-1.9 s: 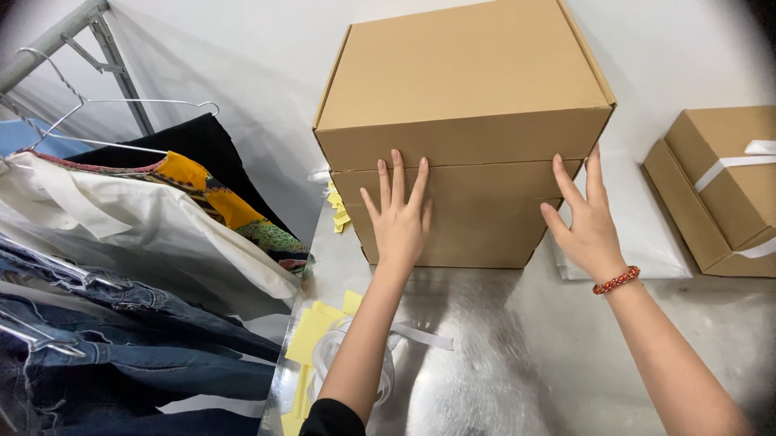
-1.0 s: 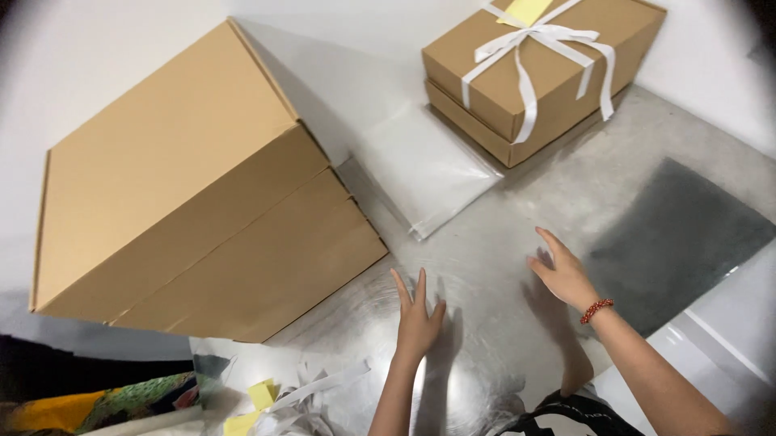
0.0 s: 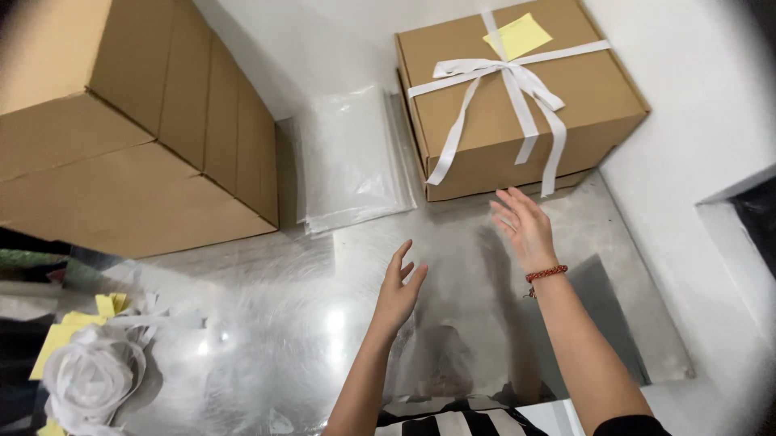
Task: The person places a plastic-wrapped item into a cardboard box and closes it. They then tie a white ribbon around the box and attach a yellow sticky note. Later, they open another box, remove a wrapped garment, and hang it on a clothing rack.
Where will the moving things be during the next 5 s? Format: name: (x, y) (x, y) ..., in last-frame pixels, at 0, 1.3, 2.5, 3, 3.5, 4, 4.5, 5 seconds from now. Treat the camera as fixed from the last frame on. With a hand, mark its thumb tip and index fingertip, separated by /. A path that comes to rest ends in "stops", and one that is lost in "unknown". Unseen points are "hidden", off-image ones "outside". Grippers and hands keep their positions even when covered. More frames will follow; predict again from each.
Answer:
flat brown cardboard box: (515, 87) (528, 91) (442, 352) (409, 355) (414, 361) (412, 358) (403, 358) (394, 356)
yellow sticky note: (518, 36) (518, 36) (518, 36) (518, 36) (518, 36) (468, 262) (467, 263) (476, 280)
left hand: (426, 265)/(410, 241) (391, 268)/(393, 255) (318, 396)/(318, 359) (283, 396)/(289, 361) (281, 402)/(288, 367) (280, 392)/(283, 358) (274, 409)/(280, 369) (279, 404)/(284, 370)
right hand: (512, 197)/(511, 190) (517, 134)/(520, 144) outside (461, 345)/(469, 334) (447, 304)/(473, 298) (452, 307)/(468, 303) (464, 271)/(471, 263) (473, 298)/(477, 304)

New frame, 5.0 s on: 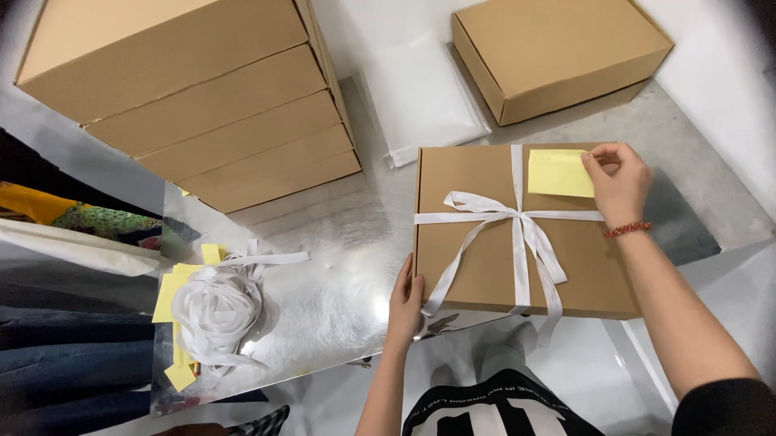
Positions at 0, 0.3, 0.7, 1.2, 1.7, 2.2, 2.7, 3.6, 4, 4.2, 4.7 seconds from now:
yellow sticky note: (561, 173) (487, 206) (377, 264) (281, 320) (152, 339) (163, 295) (177, 282) stops
left hand: (418, 276)/(410, 256) (438, 261)/(441, 245) (378, 289)/(375, 276) (294, 346)/(280, 338) (156, 372)/(145, 372) (155, 307)/(148, 298) (161, 306)/(157, 291) (260, 245)/(262, 235) (462, 260)/(462, 245) (483, 264)/(471, 241) (489, 290)/(483, 269)
right hand: (586, 154)/(591, 158) (507, 222)/(509, 225) (379, 299)/(382, 299) (322, 349)/(305, 339) (294, 299)/(287, 292) (261, 281)/(257, 271) (236, 301)/(236, 292) (399, 237)/(397, 230) (540, 270)/(551, 270) (530, 279)/(548, 273) (582, 277)/(584, 274)

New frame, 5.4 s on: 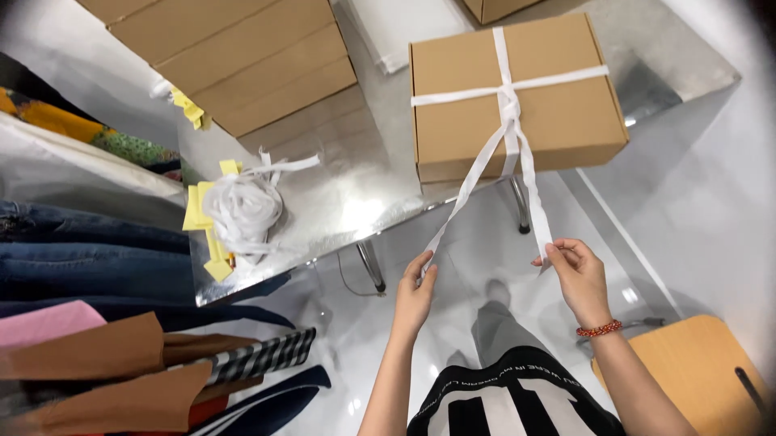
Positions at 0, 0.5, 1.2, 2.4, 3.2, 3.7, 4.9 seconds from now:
white ribbon: (509, 107) (504, 133) (507, 91) (522, 77) (507, 96) (499, 151) (537, 111)
left hand: (433, 268)/(431, 253) (451, 305)/(451, 294) (485, 256)/(486, 245) (521, 125)/(525, 120) (499, 179)/(502, 183) (522, 290)/(526, 286) (463, 226)/(469, 206)
right hand: (546, 246)/(547, 244) (537, 306)/(538, 297) (540, 220)/(537, 208) (532, 126)/(526, 119) (518, 204)/(507, 209) (513, 241)/(504, 222) (564, 209)/(550, 203)

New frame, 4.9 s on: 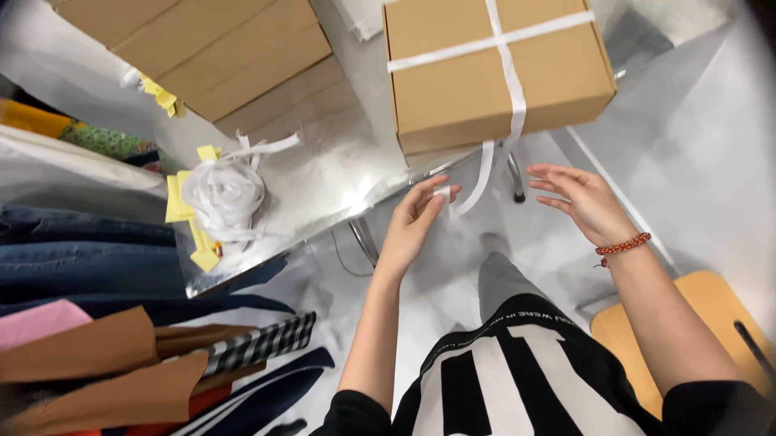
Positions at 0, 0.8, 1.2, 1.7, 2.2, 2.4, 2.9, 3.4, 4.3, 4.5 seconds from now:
white ribbon: (507, 67) (505, 7) (483, 19) outside outside outside outside (416, 67) (462, 63) (457, 66)
left hand: (441, 199)/(447, 178) (466, 32)/(456, 21) (455, 29)/(446, 21) outside outside outside outside (349, 41)/(348, 38) (278, 125)/(277, 120) (296, 120)/(280, 109)
right hand: (548, 174)/(534, 169) outside outside/(464, 0) outside outside outside outside/(453, 20) outside (546, 26)/outside (565, 33)/outside

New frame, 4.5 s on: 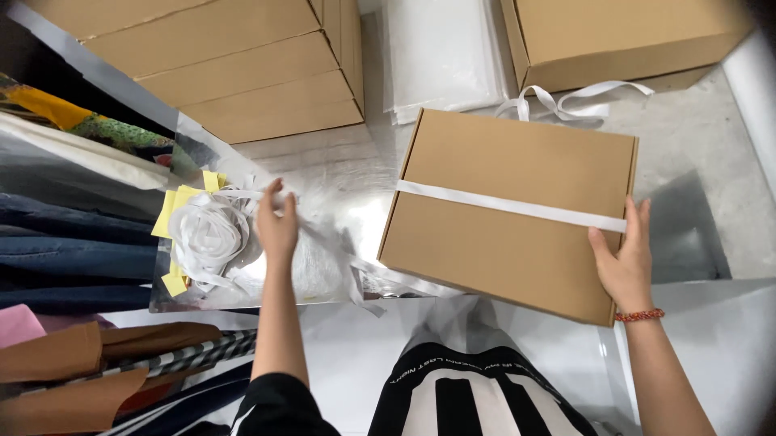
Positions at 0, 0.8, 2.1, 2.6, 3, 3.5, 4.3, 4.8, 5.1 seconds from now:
flat brown cardboard box: (515, 212) (514, 251) (522, 396) (604, 381) (713, 384) (722, 315) (593, 246) outside outside
white ribbon: (473, 200) (503, 209) (377, 204) (351, 243) (483, 255) (569, 183) (314, 387) outside outside
left hand: (291, 196)/(280, 179) (420, 279)/(409, 255) (318, 211)/(325, 218) (271, 230)/(279, 228) (454, 212)/(453, 219) (526, 246)/(523, 254) (226, 411)/(231, 406) outside outside
right hand: (592, 229)/(630, 196) (531, 287)/(526, 293) (656, 398)/(631, 399) outside/(744, 424) outside outside (651, 247)/(619, 249) (408, 360)/(403, 351) outside

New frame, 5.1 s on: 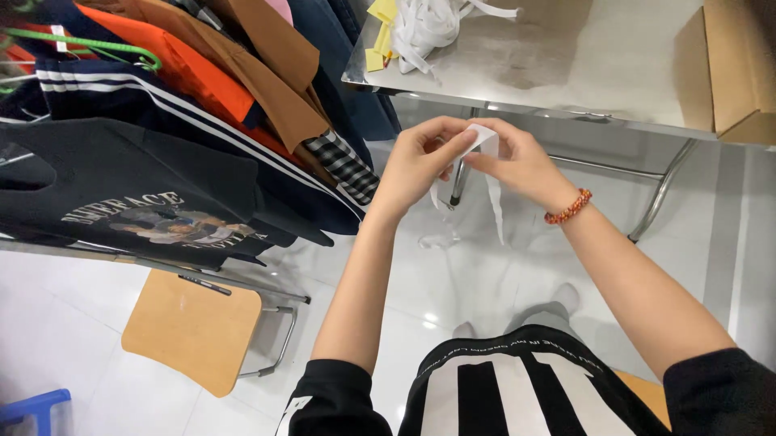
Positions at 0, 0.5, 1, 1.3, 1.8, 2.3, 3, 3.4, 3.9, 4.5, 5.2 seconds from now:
white ribbon: (483, 148) (437, 159) (487, 204) (507, 193) (511, 177) (570, 162) (552, 140) (487, 141) (484, 181) (506, 204) (495, 172)
left hand: (476, 136)/(478, 127) (407, 161)/(418, 168) (499, 189)/(520, 184) (521, 165)/(527, 157) (453, 119)/(518, 121) (570, 174)/(599, 171) (590, 162)/(626, 115) (500, 81)/(533, 43) (429, 150)/(482, 152) (540, 184)/(568, 194) (457, 147)/(498, 156)
right hand: (466, 160)/(467, 121) (460, 143)/(451, 151) (516, 195)/(512, 152) (543, 161)/(509, 162) (501, 169)/(483, 158) (620, 115)/(586, 74) (501, 193)/(486, 172) (475, 206)/(465, 194) (467, 205)/(452, 202) (525, 142)/(482, 148) (494, 164)/(477, 140)

